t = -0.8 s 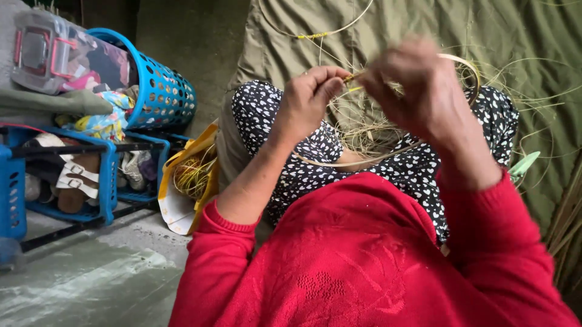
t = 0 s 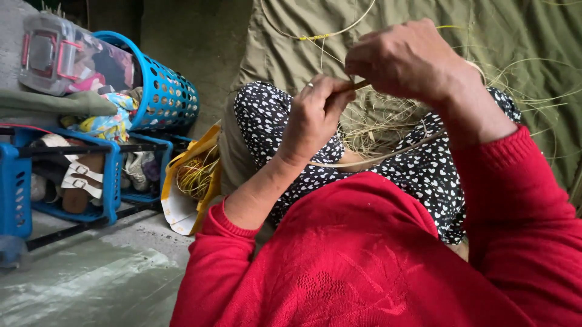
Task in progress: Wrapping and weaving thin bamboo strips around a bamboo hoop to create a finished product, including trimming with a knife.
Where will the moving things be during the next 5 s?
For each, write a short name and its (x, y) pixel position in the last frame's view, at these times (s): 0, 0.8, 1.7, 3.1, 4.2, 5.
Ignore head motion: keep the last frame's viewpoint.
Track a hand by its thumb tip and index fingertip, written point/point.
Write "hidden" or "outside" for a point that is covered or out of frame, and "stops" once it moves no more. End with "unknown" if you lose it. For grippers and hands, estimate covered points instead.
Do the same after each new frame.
bamboo hoop with yellow wrapping: (364, 84) (415, 63) (414, 77) (423, 79) (358, 29) (410, 72)
thin yellow binding strip: (446, 27) (367, 78) (400, 70) (382, 94) (370, 100) (409, 121)
left hand: (352, 96)/(347, 89) (352, 85)/(358, 76) (362, 92)/(361, 82) (371, 90)/(378, 83) (363, 71)/(358, 64) (383, 108)/(382, 98)
right hand: (354, 53)/(369, 72) (353, 100)/(352, 102) (412, 50)/(423, 36) (386, 113)/(382, 104) (387, 145)/(381, 142) (418, 86)/(406, 80)

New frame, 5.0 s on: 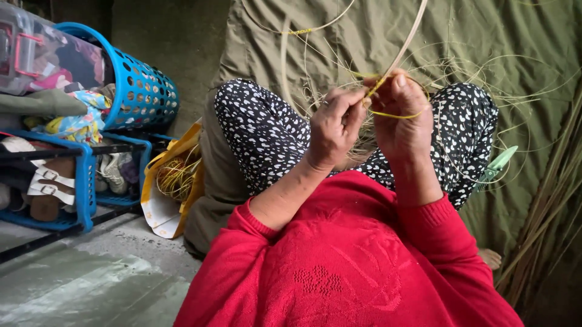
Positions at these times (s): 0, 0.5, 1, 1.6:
bamboo hoop with yellow wrapping: (393, 65) (398, 67) (336, 43) (350, 53)
thin yellow binding strip: (393, 115) (405, 111) (336, 105) (352, 115)
left hand: (366, 102)/(366, 92) (363, 105)/(365, 100) (328, 83)/(335, 76) (337, 89)/(347, 82)
right hand: (401, 80)/(390, 74) (368, 95)/(365, 90) (357, 153)/(353, 157) (363, 137)/(365, 103)

